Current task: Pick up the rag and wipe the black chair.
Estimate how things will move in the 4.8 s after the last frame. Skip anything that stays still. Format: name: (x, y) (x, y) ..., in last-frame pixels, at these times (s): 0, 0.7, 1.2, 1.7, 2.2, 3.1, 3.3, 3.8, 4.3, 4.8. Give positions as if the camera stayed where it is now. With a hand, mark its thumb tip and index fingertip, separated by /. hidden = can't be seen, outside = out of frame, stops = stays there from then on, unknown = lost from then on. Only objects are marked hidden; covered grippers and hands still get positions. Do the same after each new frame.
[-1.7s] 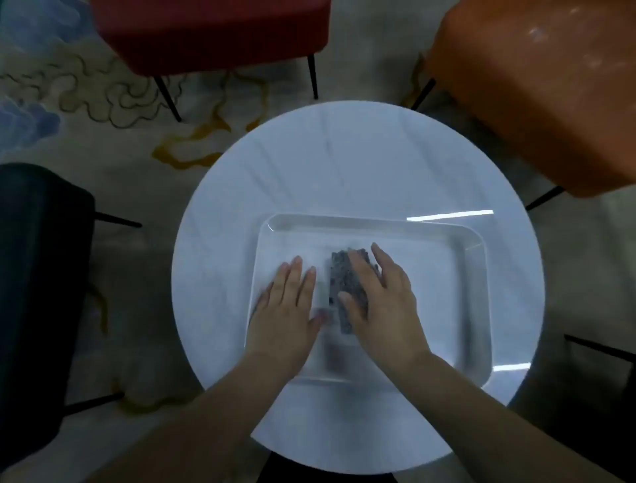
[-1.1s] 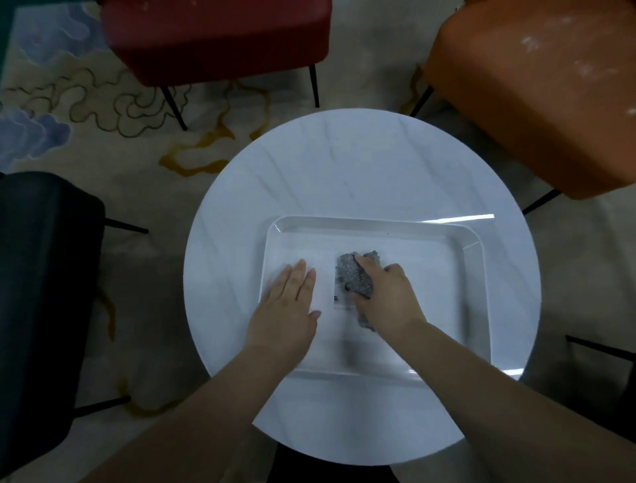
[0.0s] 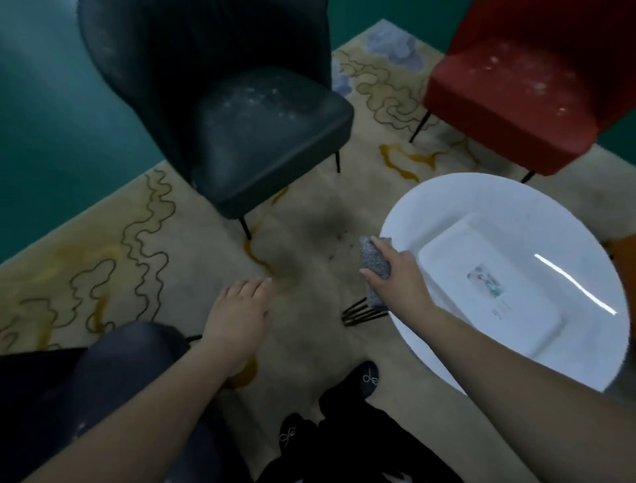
gray rag: (376, 267) (185, 349) outside outside outside outside outside outside outside outside
left hand: (273, 305)/(269, 274) (126, 476)/(86, 469) outside outside outside outside outside outside outside outside
right hand: (361, 266)/(375, 235) (170, 364)/(155, 331) outside outside outside outside outside outside outside outside

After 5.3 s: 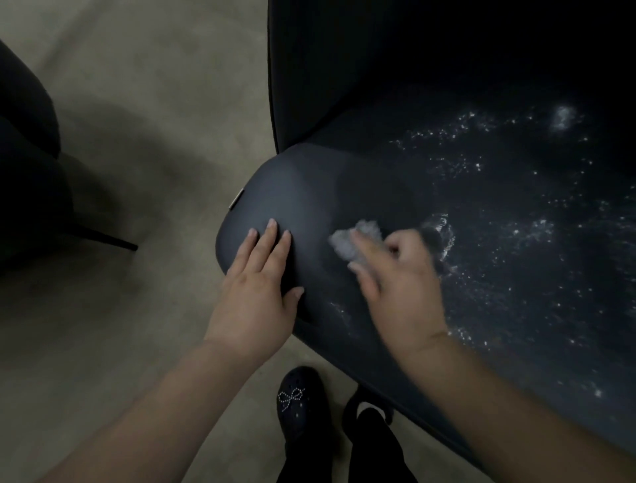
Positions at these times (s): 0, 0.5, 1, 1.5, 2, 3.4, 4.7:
gray rag: (357, 245) (340, 283) (346, 323) (399, 303) (396, 244) (475, 147) (428, 92)
left hand: (301, 283)/(286, 224) (295, 278)/(287, 223) (303, 286)/(290, 229) (313, 289)/(295, 229) (356, 269)/(339, 210) (398, 224)/(361, 145) (379, 194)/(341, 133)
right hand: (355, 269)/(350, 233) (333, 317)/(331, 282) (344, 355)/(339, 328) (398, 327)/(390, 300) (394, 264)/(395, 235) (469, 157)/(480, 132) (422, 91)/(423, 79)

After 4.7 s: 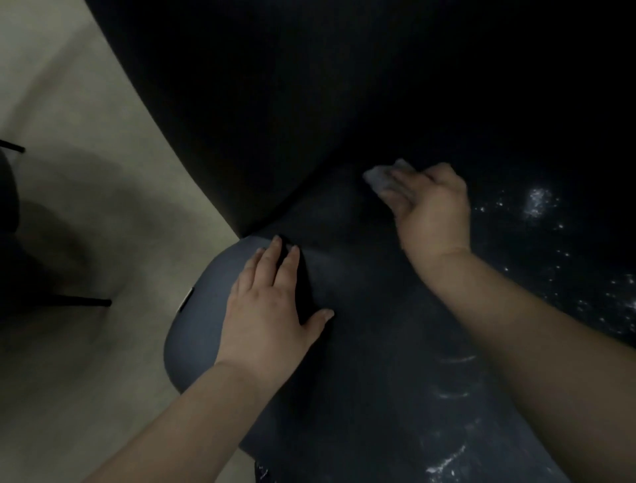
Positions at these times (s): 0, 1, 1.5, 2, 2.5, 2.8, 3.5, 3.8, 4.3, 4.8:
gray rag: (389, 180) (379, 215) (426, 224) (490, 202) (528, 187) (499, 190) (555, 228) (597, 208) (588, 256) (505, 288)
left hand: (333, 304)/(292, 234) (349, 297)/(310, 227) (415, 287)/(385, 213) (425, 290)/(400, 211) (459, 268)/(441, 188) (466, 272)/(451, 192) (481, 264)/(468, 185) (479, 267)/(467, 188) (478, 266)/(468, 193) (458, 277)/(457, 218)
right hand: (381, 182)/(384, 164) (380, 232)/(384, 206) (426, 241)/(429, 215) (489, 212)/(491, 193) (525, 199)/(531, 182) (503, 202)/(506, 179) (548, 243)/(558, 219) (592, 218)/(599, 199) (578, 267)/(585, 248) (501, 306)/(505, 280)

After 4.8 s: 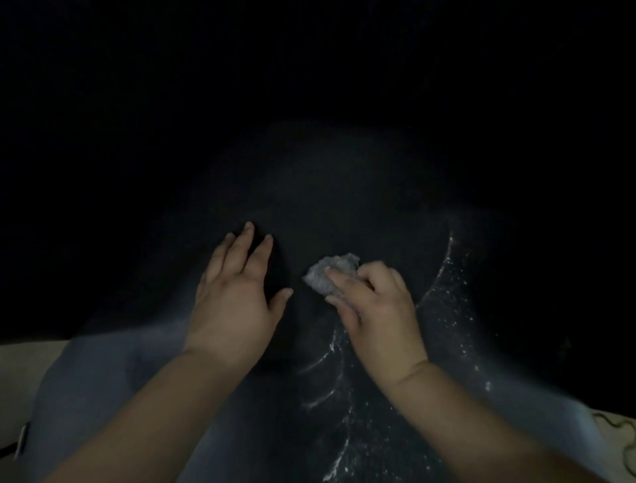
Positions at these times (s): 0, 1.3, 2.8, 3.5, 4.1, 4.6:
gray rag: (332, 276) (312, 368) (324, 393) (423, 440) (437, 437) (442, 424)
left hand: (289, 284)/(267, 229) (257, 422)/(237, 355) (264, 478)/(246, 409) outside/(298, 421) (349, 466)/(329, 388) (357, 450)/(336, 377)
right hand: (335, 294)/(330, 268) (323, 386)/(310, 364) (327, 419)/(320, 392) (432, 462)/(422, 435) (435, 463)/(438, 430) (440, 448)/(443, 415)

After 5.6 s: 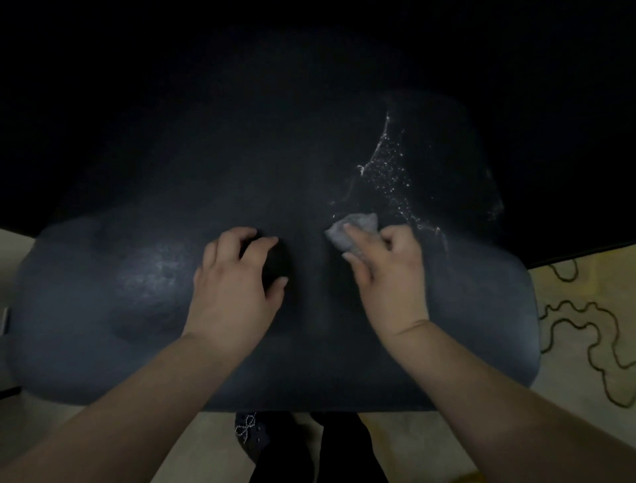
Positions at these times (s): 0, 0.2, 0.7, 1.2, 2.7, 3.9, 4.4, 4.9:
gray rag: (352, 234) (333, 197) (377, 148) (405, 150) (373, 148) (423, 252) (430, 212) (450, 201)
left hand: (279, 281)/(269, 239) (284, 277)/(274, 237) (308, 231)/(291, 186) (322, 205)/(301, 160) (349, 175)/(336, 130) (361, 252)/(365, 195) (371, 244)/(372, 190) (380, 227)/(381, 177)
right hand: (350, 254)/(348, 225) (339, 212)/(332, 188) (373, 164)/(374, 138) (400, 167)/(402, 140) (374, 164)/(366, 143) (410, 270)/(423, 240) (426, 225)/(441, 199) (442, 210)/(458, 187)

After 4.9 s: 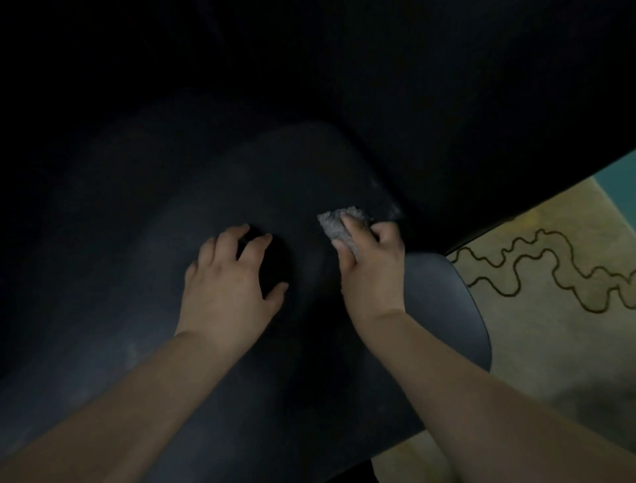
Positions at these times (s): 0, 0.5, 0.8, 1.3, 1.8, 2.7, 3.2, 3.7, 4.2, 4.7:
gray rag: (343, 229) (356, 248) (352, 246) (315, 193) (359, 175) (385, 180) (418, 265) (356, 338) (357, 400) (410, 393)
left hand: (283, 286)/(265, 234) (383, 280)/(354, 234) (347, 269)/(346, 229) (300, 224)/(301, 193) (355, 194)/(356, 175) (386, 184)/(387, 174) (395, 280)/(412, 270) (327, 363)/(344, 347) (335, 425)/(350, 404) (396, 426)/(410, 407)
right hand: (338, 241)/(345, 212) (391, 297)/(387, 260) (404, 313)/(403, 272) (374, 316)/(392, 277) (374, 320)/(391, 279) (378, 329)/(395, 290) (386, 344)/(400, 310) (426, 370)/(427, 330) (433, 373)/(430, 333) (444, 370)/(431, 335)

